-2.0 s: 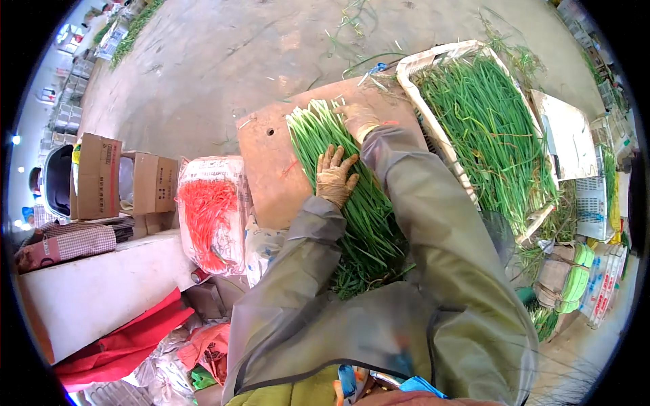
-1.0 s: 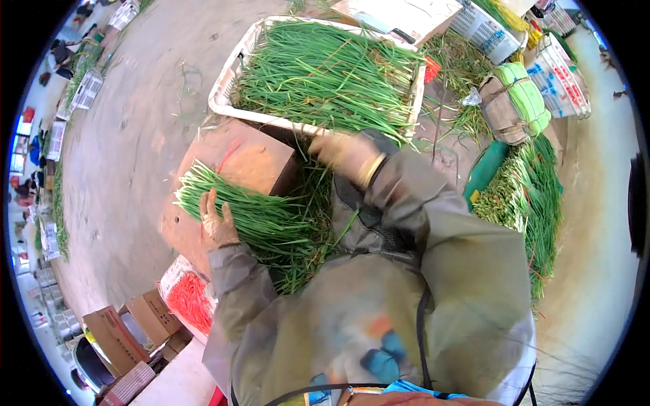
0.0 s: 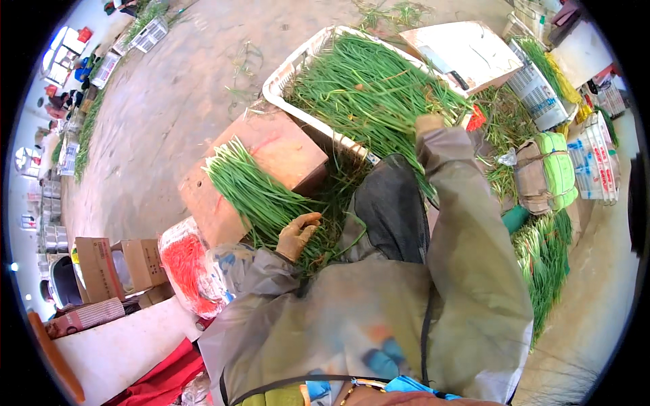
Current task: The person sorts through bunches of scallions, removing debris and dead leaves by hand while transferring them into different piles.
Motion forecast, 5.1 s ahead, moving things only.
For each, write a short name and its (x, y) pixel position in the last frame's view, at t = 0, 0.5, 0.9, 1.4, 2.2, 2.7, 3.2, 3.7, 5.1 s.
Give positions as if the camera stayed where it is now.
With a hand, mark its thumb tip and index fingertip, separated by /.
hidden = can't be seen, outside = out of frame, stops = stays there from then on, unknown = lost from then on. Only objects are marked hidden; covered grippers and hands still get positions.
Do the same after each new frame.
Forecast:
bunch of green scallions: (391, 101) (404, 96) (404, 128) (444, 62) (377, 74) (329, 259) (295, 241) (276, 253) (252, 261)
small bunch of white-stemmed scallions: hidden hidden hidden hidden hidden hidden hidden (340, 231) (318, 219)
left hand: (312, 228)/(315, 216) (313, 227)/(316, 215) (318, 233)/(321, 222) (311, 233)/(314, 222) (380, 256)/(416, 201) (314, 275)/(358, 250) (288, 261)/(315, 237) (278, 284)/(289, 276) (257, 291)/(276, 247)
right hand: (416, 126)/(418, 128) (446, 151)/(452, 143) (429, 163)/(440, 158) (480, 104)/(482, 105) (419, 161)/(414, 127) (350, 223)/(328, 189) (307, 219)/(307, 203) (357, 152)/(361, 172) (345, 119)/(333, 117)

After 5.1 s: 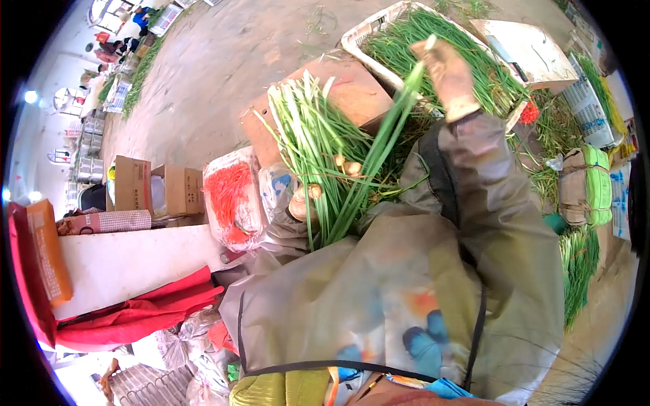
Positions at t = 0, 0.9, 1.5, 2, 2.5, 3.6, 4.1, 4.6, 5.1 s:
bunch of green scallions: (320, 162) (331, 172) (320, 170) (322, 167) (320, 160) (322, 163) (328, 163) (326, 164) (319, 153)
small bunch of white-stemmed scallions: (388, 137) (417, 129) (360, 144) (353, 148) (347, 151) (372, 157) (392, 148) (376, 157) (353, 158)
left hand: (319, 193)/(345, 155) (319, 204)/(352, 187) (312, 190)/(333, 155) (314, 190)/(339, 162) (322, 169)/(340, 154) (319, 172)/(345, 153) (325, 180)/(335, 164) (324, 177)/(337, 160) (328, 161)/(327, 143)
right hand: (422, 52)/(411, 52) (420, 63)/(409, 70) (348, 124)/(349, 126) (344, 114)/(343, 106) (332, 138)/(333, 136) (330, 131)/(334, 125) (352, 121)/(356, 127) (334, 128)/(337, 125) (334, 139)/(335, 128)

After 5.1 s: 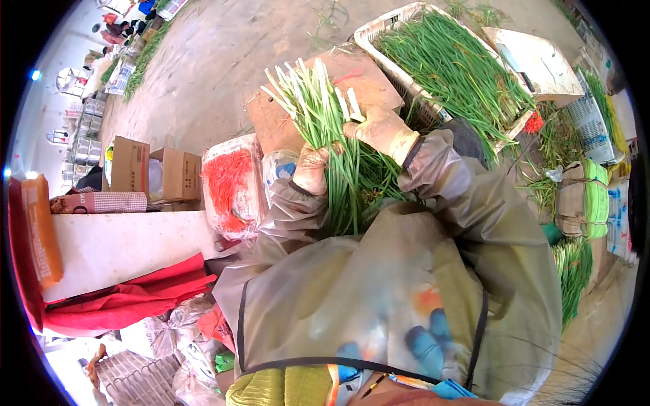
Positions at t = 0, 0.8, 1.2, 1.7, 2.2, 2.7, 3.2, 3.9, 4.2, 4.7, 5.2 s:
bunch of green scallions: (329, 142) (329, 141) (323, 149) (327, 148) (326, 136) (324, 135) (325, 136) (323, 145) (326, 146) (289, 160) (315, 147)
small bunch of white-stemmed scallions: (363, 150) (399, 141) (399, 140) (397, 144) (364, 150) (368, 146) (378, 145) (425, 141) (387, 146) (411, 131) (373, 139)
left hand: (338, 150)/(338, 133) (339, 153)/(340, 137) (332, 167)/(334, 150) (338, 160)/(342, 148) (337, 147)/(338, 131) (338, 146)/(334, 132) (334, 143)/(352, 138) (338, 162)/(336, 146) (336, 163)/(335, 143) (292, 165)/(306, 155) (328, 159)/(334, 147)
right hand: (346, 129)/(346, 119) (371, 86)/(372, 87) (378, 96)/(369, 98) (370, 93)/(368, 86) (338, 125)/(338, 110) (345, 109)/(345, 106) (345, 110)/(345, 96) (421, 70)/(415, 66) (355, 99)/(350, 95) (424, 53)/(419, 56) (345, 96)/(338, 91)

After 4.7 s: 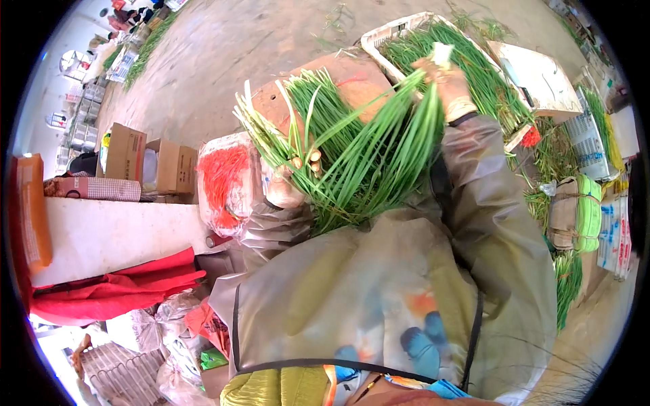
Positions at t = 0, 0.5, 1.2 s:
bunch of green scallions: (289, 157) (316, 147) (316, 146)
small bunch of white-stemmed scallions: (411, 137) (375, 142) (373, 154)
left hand: (293, 163)/(307, 154) (329, 159)/(335, 148) (339, 166)/(339, 146)
right hand: (429, 62)/(424, 65) (351, 97)/(344, 92) (348, 130)/(343, 111)

